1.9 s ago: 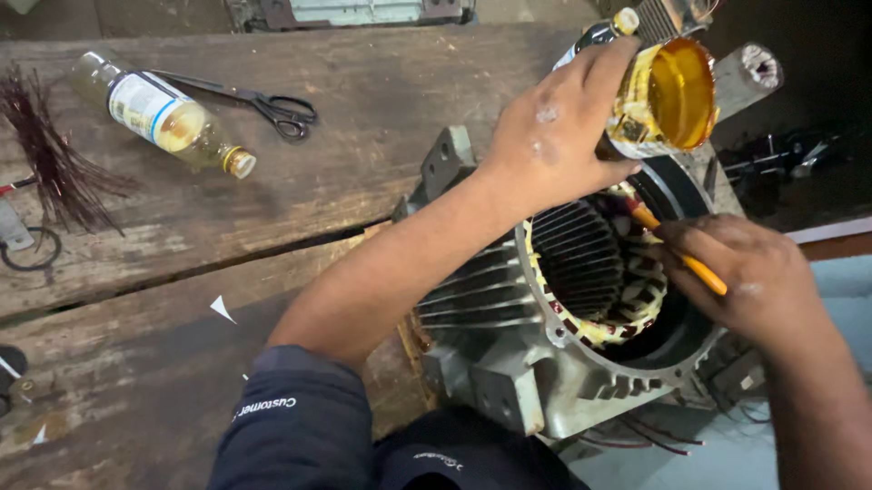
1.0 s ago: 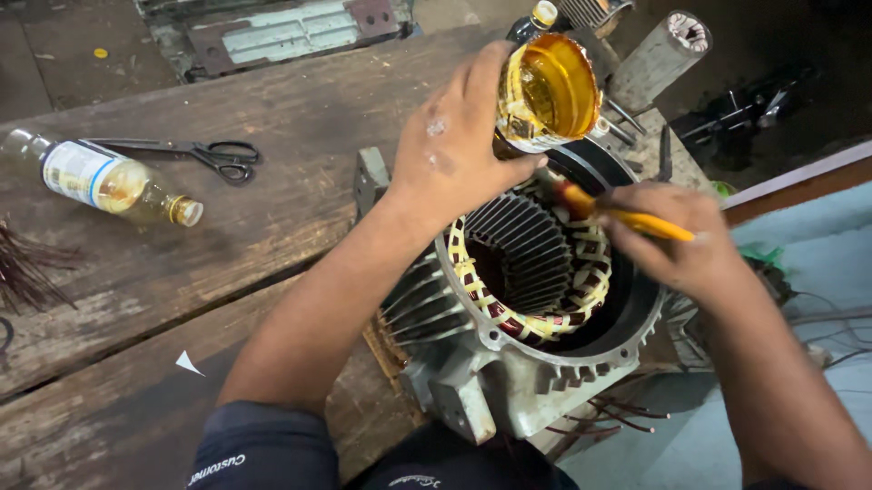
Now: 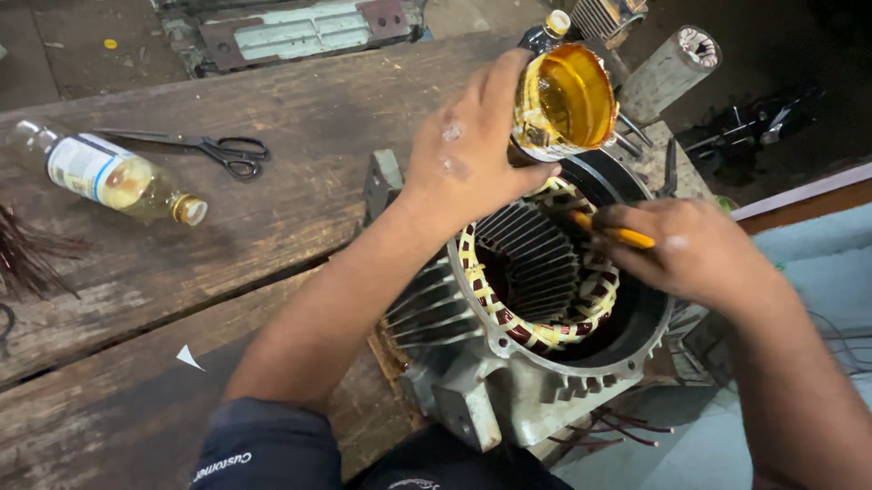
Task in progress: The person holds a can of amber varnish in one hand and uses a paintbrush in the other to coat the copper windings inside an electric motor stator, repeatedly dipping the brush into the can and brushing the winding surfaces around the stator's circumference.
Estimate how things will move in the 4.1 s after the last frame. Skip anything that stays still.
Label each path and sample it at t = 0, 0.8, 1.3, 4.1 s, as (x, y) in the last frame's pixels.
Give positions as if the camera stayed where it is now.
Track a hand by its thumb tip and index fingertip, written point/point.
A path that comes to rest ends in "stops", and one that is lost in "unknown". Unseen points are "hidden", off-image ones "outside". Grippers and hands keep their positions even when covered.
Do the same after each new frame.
open can of amber varnish: (563, 103) (562, 104) (563, 104) (617, 71)
orange-handled paintbrush with red band: (601, 227) (562, 221) (586, 218) (810, 21)
left hand: (550, 171)/(517, 52) (551, 170)/(517, 51) (552, 171)/(518, 50) (630, 132)/(578, 51)
right hand: (601, 255)/(588, 225) (579, 245)/(571, 216) (587, 241)/(580, 218) outside

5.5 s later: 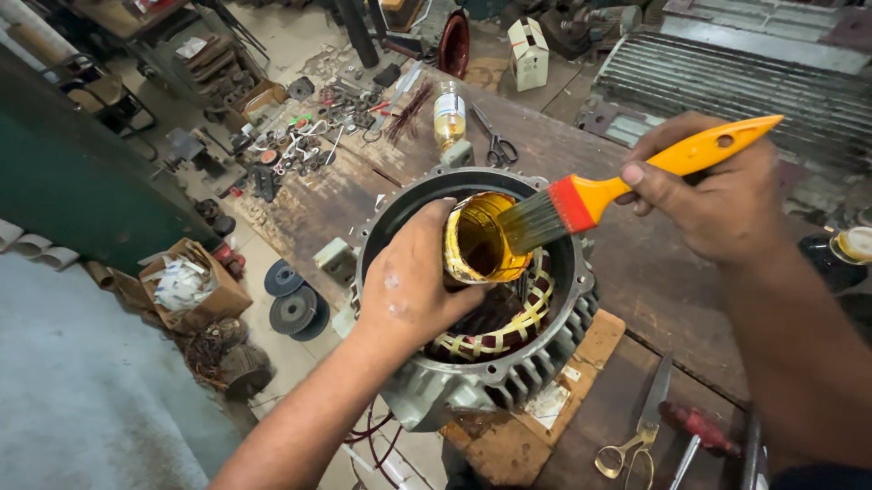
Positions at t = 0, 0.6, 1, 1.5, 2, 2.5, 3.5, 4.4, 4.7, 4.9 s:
open can of amber varnish: (486, 241) (457, 229) (393, 210) (386, 215) (381, 223) (380, 225) (386, 224) (393, 222) (395, 218) (399, 217)
orange-handled paintbrush with red band: (627, 184) (661, 177) (597, 198) (579, 208) (550, 190) (574, 215) (598, 235) (597, 256) (573, 225) (558, 257)
left hand: (482, 286)/(448, 198) (466, 275)/(419, 192) (423, 251)/(360, 181) (420, 253)/(358, 184) (412, 262)/(352, 192) (412, 263)/(353, 193) (417, 263)/(353, 194) (420, 264)/(360, 191) (421, 260)/(361, 190) (425, 256)/(365, 187)
right hand: (634, 171)/(642, 153) (686, 151)/(696, 142) (583, 194)/(598, 184) (559, 214)/(576, 201) (537, 202)/(558, 181) (551, 229)/(566, 210) (561, 232)/(597, 217) (552, 267)/(594, 248) (535, 234)/(574, 223) (514, 269)/(564, 251)

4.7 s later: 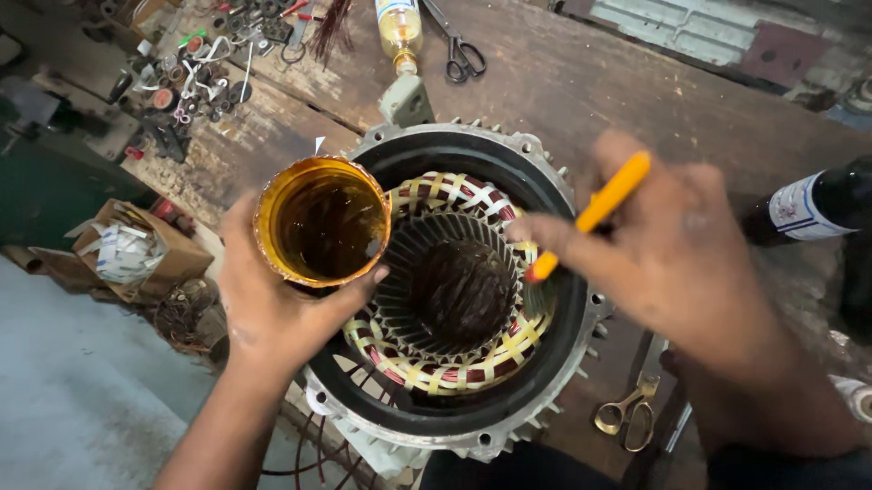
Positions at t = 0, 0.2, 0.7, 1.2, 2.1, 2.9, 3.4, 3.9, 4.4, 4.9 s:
open can of amber varnish: (323, 222) (328, 220) (338, 217) (342, 210) (366, 210) (322, 228) (301, 210) (295, 148) (328, 105) (452, 63)
orange-handled paintbrush with red band: (583, 225) (561, 270) (583, 250) (600, 198) (557, 217) (534, 395) (307, 234) (375, 244) (478, 301) (470, 371)
left hand: (372, 272)/(261, 191) (376, 268)/(266, 185) (381, 266)/(274, 183) (382, 261)/(273, 179) (393, 271)/(298, 168) (334, 287)/(287, 150) (305, 238)/(254, 124) (297, 200)/(272, 59) (319, 164)/(317, 21) (430, 127)/outside
right hand: (527, 243)/(583, 217) (501, 295)/(568, 256) (518, 234)/(587, 208) (553, 181)/(616, 173) (553, 226)/(579, 198) (613, 488)/(627, 451) (292, 243)/(316, 217) (368, 254)/(400, 244) (482, 333)/(520, 322) (444, 429)/(480, 432)

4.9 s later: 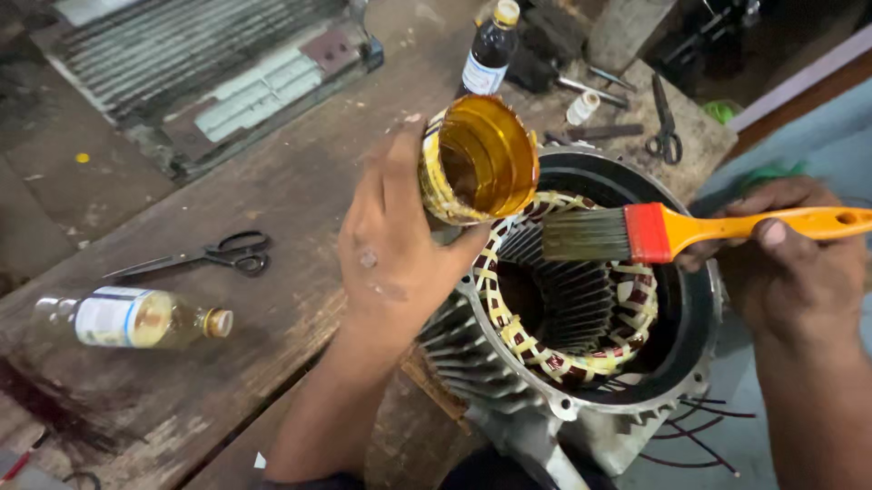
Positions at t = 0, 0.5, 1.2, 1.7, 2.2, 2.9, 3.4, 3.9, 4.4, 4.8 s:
open can of amber varnish: (477, 162) (483, 152) (480, 160) (466, 146) (458, 140) (439, 133) stops
orange-handled paintbrush with red band: (702, 229) (644, 240) (617, 243) (597, 174) (572, 167) (542, 162) (568, 191) (582, 191) (546, 224) (622, 218)
left hand: (482, 220)/(418, 123) (498, 211)/(414, 109) (497, 218)/(413, 118) (479, 202)/(398, 111) (475, 194)/(384, 109) (463, 188)/(366, 108) (464, 188)/(370, 106) (463, 193)/(377, 111) stops
right hand: (773, 231)/(754, 221) (655, 259)/(667, 234) (627, 244)/(635, 222) (574, 174)/(594, 162) (541, 163)/(556, 155) (525, 172)/(545, 160) (558, 193)/(569, 185) (572, 219)/(575, 196) (524, 265)/(522, 232) (609, 234)/(617, 203)

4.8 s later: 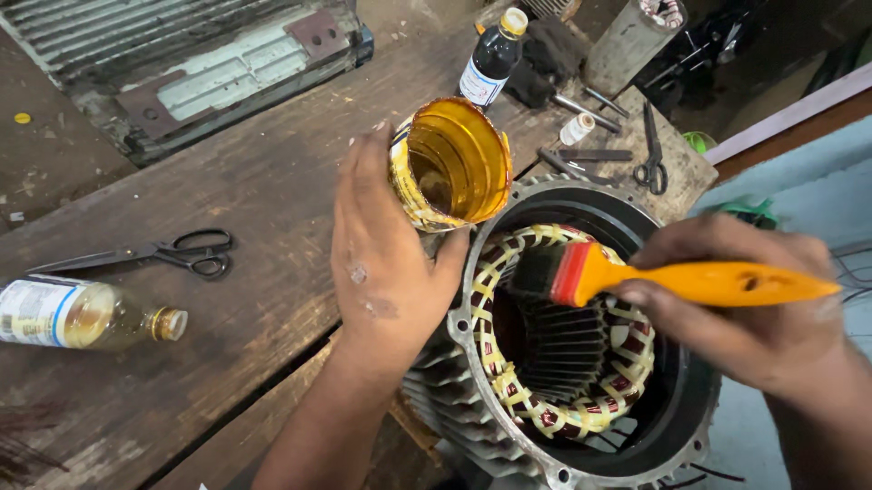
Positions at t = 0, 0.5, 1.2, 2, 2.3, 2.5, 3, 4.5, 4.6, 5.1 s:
open can of amber varnish: (448, 166) (446, 167) (444, 160) (426, 156) (426, 165) (525, 247) (644, 405) (640, 409) (628, 397) (463, 239)
orange-handled paintbrush with red band: (640, 279) (600, 327) (645, 268) (645, 287) (703, 199) outside (749, 384) (736, 242) (736, 230) (658, 181)
left hand: (460, 225)/(378, 130) (460, 225)/(379, 130) (463, 209)/(377, 131) (454, 203)/(365, 133) (470, 209)/(358, 131) (539, 291)/(467, 216) (608, 421)/(654, 417) (609, 437)/(639, 423) (601, 430)/(617, 404) (509, 283)/(411, 209)
right hand: (625, 295)/(635, 261) (599, 345)/(606, 314) (652, 273)/(655, 255) (642, 304)/(620, 287) (699, 217)/(699, 186) outside (733, 420)/(750, 364) (767, 228)/(763, 213) (769, 221)/(765, 203) (687, 180)/(677, 164)

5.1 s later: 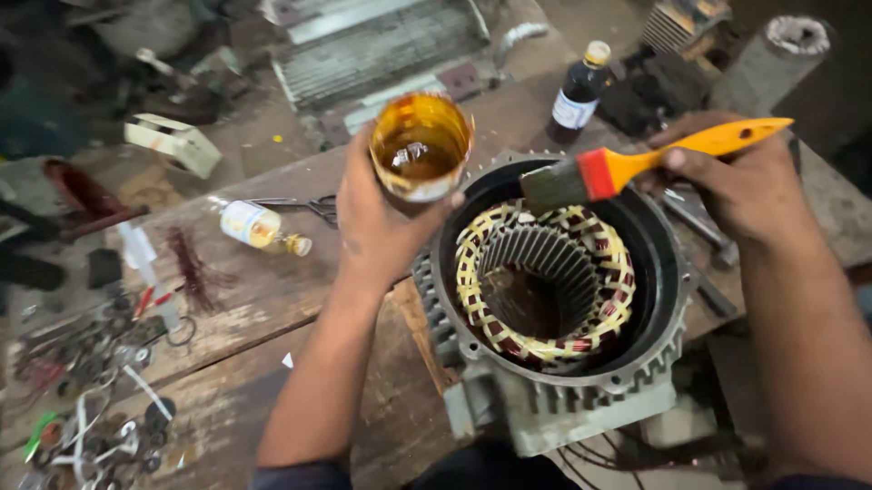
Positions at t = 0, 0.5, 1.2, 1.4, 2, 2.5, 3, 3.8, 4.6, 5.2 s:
open can of amber varnish: (420, 150) (440, 126) (429, 126) (431, 126) (430, 125) (430, 125) (434, 127) (443, 131) (446, 131) (450, 132)
orange-handled paintbrush with red band: (647, 161) (621, 178) (545, 239) (566, 236) (571, 218) (542, 243) (557, 240) (565, 232) (596, 242) (596, 253)
left hand: (460, 195)/(382, 120) (473, 166)/(407, 102) (466, 169)/(399, 106) (467, 166)/(395, 106) (469, 166)/(398, 102) (467, 166)/(397, 107) (471, 167)/(405, 103) (474, 171)/(403, 109) stops
right hand: (672, 159)/(669, 147) (627, 192)/(620, 170) (563, 256)/(547, 229) (575, 251)/(560, 229) (582, 242)/(566, 218) (558, 264)/(550, 241) (562, 262)/(549, 239) (577, 254)/(579, 233) (594, 263)/(593, 244) (593, 267)/(589, 238)

